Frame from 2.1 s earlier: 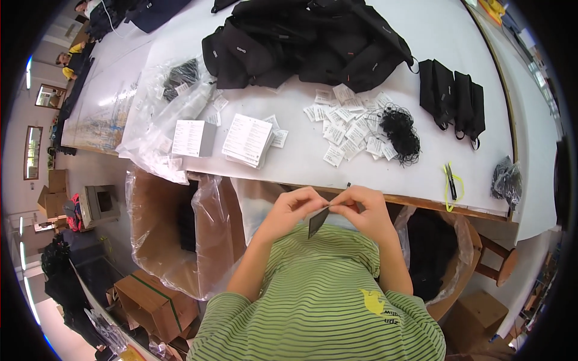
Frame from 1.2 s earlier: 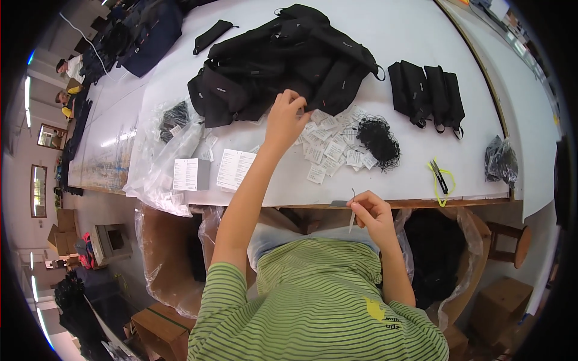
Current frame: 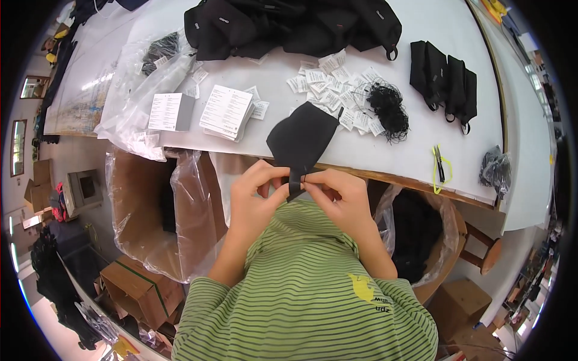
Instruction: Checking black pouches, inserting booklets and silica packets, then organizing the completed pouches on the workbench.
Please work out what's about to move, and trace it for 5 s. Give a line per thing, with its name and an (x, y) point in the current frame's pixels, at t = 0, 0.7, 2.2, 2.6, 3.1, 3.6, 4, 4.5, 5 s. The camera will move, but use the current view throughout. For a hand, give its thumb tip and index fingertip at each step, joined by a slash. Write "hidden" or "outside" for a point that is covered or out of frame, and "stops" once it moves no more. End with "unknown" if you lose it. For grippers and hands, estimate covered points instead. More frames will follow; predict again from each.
black zip pouch: (302, 137) (303, 140) (306, 142) (312, 131) (330, 148) (318, 140) (321, 141) (320, 137) (322, 121)
black hang tag with string: (303, 191) (307, 193) (315, 206) (321, 199) (375, 166) (378, 154) (377, 157) (373, 160) (369, 161)
right hand: (308, 187)/(308, 180) (348, 173)/(349, 164) (322, 183)/(323, 171) (337, 176)/(340, 166) (417, 168)/(420, 163) (421, 160)/(422, 153) (416, 164)/(416, 158) (411, 165)/(409, 157) (365, 165)/(377, 153)

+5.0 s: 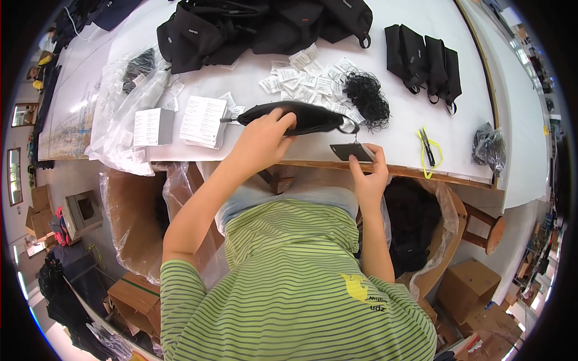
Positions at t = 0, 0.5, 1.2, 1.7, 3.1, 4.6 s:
black zip pouch: (298, 118) (288, 110) (297, 136) (299, 138) (286, 140) (269, 144)
black hang tag with string: (351, 153) (402, 152) (400, 124) (395, 116) hidden hidden
left hand: (292, 139)/(290, 129) (286, 135)/(282, 125) (296, 158)/(294, 147) (289, 158)/(289, 149) (272, 118)/(268, 109) (269, 164)/(271, 140)
right hand: (348, 157)/(359, 144) (402, 155)/(402, 146) (403, 120)/(392, 125) (402, 118)/(397, 122) (311, 163)/(311, 156) (348, 139)/(336, 154)

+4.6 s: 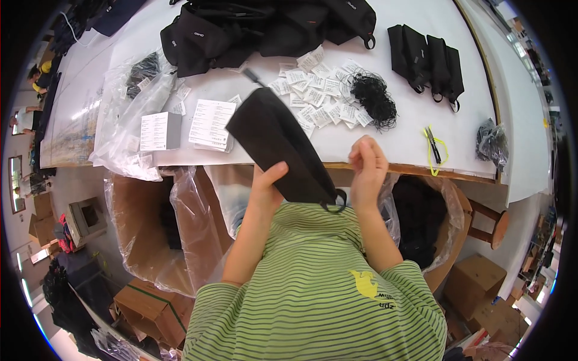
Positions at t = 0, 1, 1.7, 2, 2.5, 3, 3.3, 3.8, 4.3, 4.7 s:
black zip pouch: (282, 146) (297, 144) (291, 137) (291, 138) (281, 132) (299, 139) (300, 150) (315, 152) (319, 151) (327, 151)
left hand: (283, 167)/(283, 142) (289, 139)/(303, 139) (285, 137)/(296, 132) (284, 136)/(298, 134) (267, 130)/(280, 125) (289, 152)/(300, 139) (287, 157)/(292, 144) (288, 151)/(281, 142) (289, 145)/(283, 140) (330, 151)/(326, 137)
right hand: (360, 140)/(348, 155) (317, 181)/(322, 173) (318, 186)/(322, 180) (318, 192)/(323, 188) (345, 167)/(350, 150) (315, 179)/(323, 153) (322, 164)/(327, 146) (345, 156)/(346, 143) (349, 153)/(356, 135) (349, 153)/(354, 138)

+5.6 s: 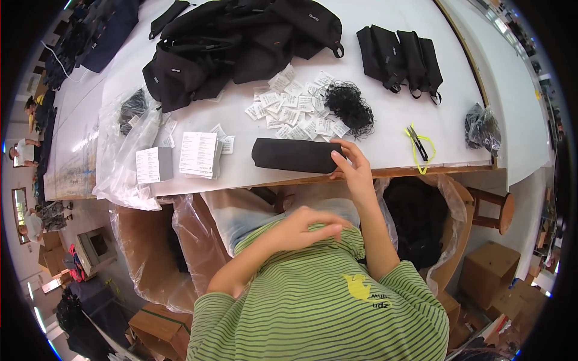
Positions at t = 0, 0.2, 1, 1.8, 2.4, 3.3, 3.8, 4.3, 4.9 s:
black zip pouch: (296, 155) (297, 156) (464, 63) (441, 66) (442, 72) (447, 70) stops
black zip pouch: (367, 51) (367, 51) (367, 51) (367, 51) (367, 51) (367, 51) (368, 44) (393, 40) (384, 42)
black zip pouch: (387, 57) (387, 57) (387, 57) (387, 57) (387, 57) (387, 57) (385, 43) (401, 50) (400, 40)
left hand: (333, 235)/(344, 215) (325, 218)/(330, 193) (293, 209)/(292, 195) (302, 213)/(299, 202) (295, 216)/(293, 211) stops
right hand: (333, 154)/(332, 141) (331, 154)/(332, 143) (472, 80)/(478, 80) (449, 104)/(453, 94) (436, 95)/(442, 83) (382, 75)/(388, 57) (369, 67)/(378, 46) (404, 54)/(405, 38) (394, 59)/(396, 43)

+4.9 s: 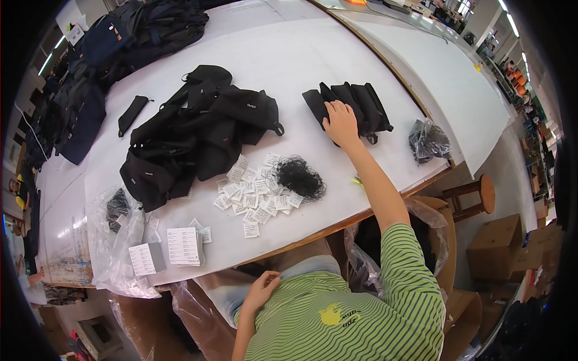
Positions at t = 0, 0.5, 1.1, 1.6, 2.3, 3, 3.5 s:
black zip pouch: (378, 107) (378, 107) (367, 102) (359, 104) (310, 124) stops
black zip pouch: (315, 106) (320, 104) (307, 105) (298, 114) stops
black zip pouch: (330, 97) (334, 94) (321, 114) (312, 105) (251, 149) stops
black zip pouch: (348, 99) (348, 99) (338, 112) (324, 107) stops
black zip pouch: (365, 109) (365, 109) (356, 107) (339, 102) stops
thin black tag string: hidden hidden hidden hidden (275, 169) (280, 150) (308, 149)
left hand: (279, 279)/(279, 275) (316, 195)/(316, 182) (318, 108)/(301, 107) (323, 131)/(317, 129) outside (187, 241)/(166, 234) (181, 240)/(167, 238)
right hand: (328, 117)/(326, 102) (331, 116)/(325, 104) (363, 102)/(359, 100) (364, 104)/(368, 103) (272, 166)/(274, 162) (281, 137)/(283, 135) (315, 133)/(318, 133)

